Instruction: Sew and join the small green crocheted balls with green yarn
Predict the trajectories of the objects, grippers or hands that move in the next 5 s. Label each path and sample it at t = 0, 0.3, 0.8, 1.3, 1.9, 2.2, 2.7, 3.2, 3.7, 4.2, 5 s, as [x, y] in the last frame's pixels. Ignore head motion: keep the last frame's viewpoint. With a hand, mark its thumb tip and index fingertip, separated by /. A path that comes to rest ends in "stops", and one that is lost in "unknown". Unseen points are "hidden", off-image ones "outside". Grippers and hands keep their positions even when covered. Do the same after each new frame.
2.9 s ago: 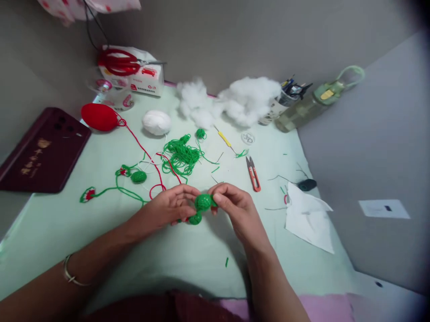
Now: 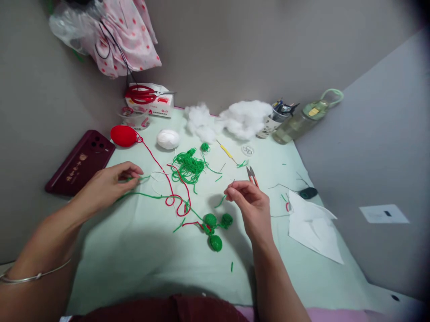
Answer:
metal yarn needle: [232, 184] [223, 189] [207, 196] [212, 197] [210, 193] hidden hidden hidden hidden hidden hidden
left hand: [144, 181]/[142, 177] [187, 198]/[187, 195] [199, 202]/[211, 199] [203, 191]/[208, 196] [204, 199]/[213, 188] [204, 202]/[216, 188] [203, 202]/[217, 187] [204, 203]/[218, 186] [204, 205]/[217, 188] [202, 203]/[215, 188] [199, 204]/[214, 189]
right hand: [229, 189]/[229, 190] [208, 206]/[207, 210] [209, 203]/[208, 207] [217, 196]/[219, 198] [215, 198]/[210, 199] [212, 199]/[209, 202] [212, 199]/[208, 203] [212, 201]/[208, 202] [212, 197]/[207, 202] stops

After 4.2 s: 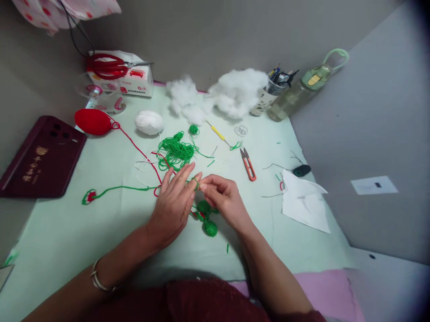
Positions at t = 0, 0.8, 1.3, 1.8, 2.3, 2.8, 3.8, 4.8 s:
joined green crocheted balls: [210, 221] [210, 221] [210, 221] [210, 221] [210, 221] [210, 221] [210, 221] [190, 210]
green crocheted dome piece: [204, 207] [204, 207] [204, 207] [204, 207] [204, 207] [204, 207] [204, 207] [209, 188]
red, white and green crocheted disc with yarn tail: hidden hidden hidden hidden [188, 177] [193, 183] [224, 190] [229, 195]
left hand: [192, 192]/[205, 174] [189, 193]/[204, 175] [188, 188]/[194, 185] [188, 185]/[186, 188] [184, 186]/[178, 188] [179, 181]/[177, 183] [198, 198]/[200, 192] [201, 189]/[198, 194]
right hand: [199, 184]/[200, 192] [197, 185]/[197, 193] [199, 183]/[197, 189] [194, 190]/[189, 192] [199, 187]/[194, 189] [201, 185]/[198, 189] [226, 173]/[229, 182] [228, 172]/[218, 167]

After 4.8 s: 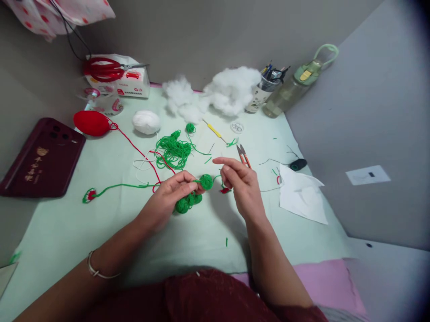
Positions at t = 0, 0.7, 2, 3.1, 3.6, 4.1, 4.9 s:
green crocheted dome piece: [206, 182] [201, 178] [204, 173] [195, 170] [190, 170] [193, 172] [193, 173]
red, white and green crocheted disc with yarn tail: [225, 188] hidden hidden [206, 183] [193, 189] hidden hidden
metal yarn needle: hidden hidden hidden [214, 159] [197, 179] stops
left hand: [197, 182]/[195, 188] [196, 183]/[194, 180] [191, 181]/[194, 185] [193, 183]/[188, 185] stops
right hand: [223, 165]/[214, 162] [199, 180]/[199, 177] [200, 178]/[203, 169] [215, 167]/[213, 163] [201, 179]/[204, 180] [198, 179]/[200, 180] [197, 181]/[197, 182]

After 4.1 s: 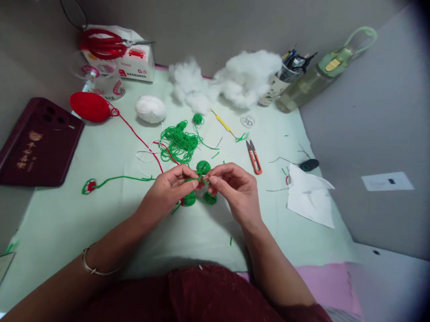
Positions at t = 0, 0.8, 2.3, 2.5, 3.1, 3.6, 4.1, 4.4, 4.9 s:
green crocheted dome piece: [203, 168] [203, 169] [209, 182] [203, 191] [195, 191] [196, 200] [188, 199] [195, 197] [203, 186]
red, white and green crocheted disc with yarn tail: hidden hidden hidden hidden hidden [185, 197] [178, 196] [186, 179] [193, 178]
metal yarn needle: [205, 178] [204, 178] hidden hidden [199, 179] [216, 175] [215, 173] stops
left hand: [200, 181]/[196, 182] [201, 184]/[197, 184] [206, 191]/[200, 189] [202, 184]/[197, 188] [200, 177]/[195, 178] [202, 186]/[196, 193] [196, 184]/[190, 191] [200, 180]/[195, 181] [197, 180]/[195, 169]
right hand: [209, 177]/[210, 178] [207, 179]/[207, 180] [206, 180]/[201, 173] [205, 183]/[198, 178] [202, 183]/[200, 178] [223, 170]/[222, 168] [219, 184]/[214, 187] [226, 174]/[224, 176] [220, 170]/[221, 174]

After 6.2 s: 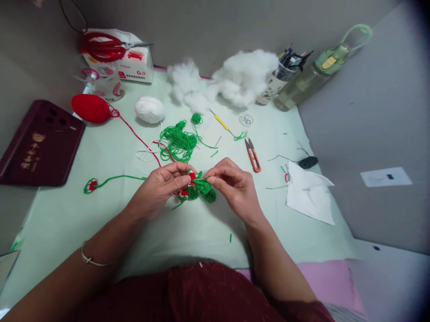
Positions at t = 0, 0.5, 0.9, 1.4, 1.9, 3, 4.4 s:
left hand: [194, 176]/[193, 173] [196, 175]/[192, 173] [196, 178]/[193, 176] [197, 179]/[195, 175] [199, 181]/[192, 177] [197, 184]/[189, 180] [190, 173]/[184, 167]
right hand: [207, 178]/[206, 180] [205, 178]/[203, 179] [204, 180]/[203, 182] [206, 178]/[204, 167] [206, 180]/[202, 181] [200, 185]/[189, 184] [206, 184]/[199, 183]

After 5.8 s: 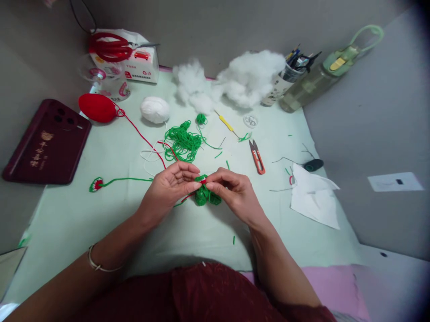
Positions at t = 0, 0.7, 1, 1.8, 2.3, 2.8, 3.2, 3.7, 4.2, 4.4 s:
green crocheted dome piece: [202, 191] hidden hidden [191, 193] [188, 190] [194, 175] [194, 175] [196, 181] [198, 181] [202, 184]
red, white and green crocheted disc with yarn tail: [202, 181] [207, 190] [210, 195] [206, 188] [203, 188] [202, 191] [202, 191] [202, 191] [202, 191] hidden
metal yarn needle: hidden hidden hidden hidden hidden [206, 177] [205, 179] [204, 185] hidden hidden
left hand: [202, 184]/[197, 174] [209, 190]/[201, 177] [209, 191]/[204, 182] [211, 193]/[210, 188] [210, 192]/[205, 191] [198, 177]/[196, 173] [200, 178]/[197, 174] [201, 181]/[199, 180] [202, 181]/[199, 181] [205, 186]/[202, 190]
right hand: [206, 184]/[205, 188] [207, 180]/[205, 183] [207, 184]/[209, 186] [224, 166]/[223, 165] [232, 160]/[233, 161] [216, 179]/[208, 179] [215, 183]/[208, 187] [207, 183]/[205, 190] [204, 183]/[201, 171] [209, 179]/[202, 178]

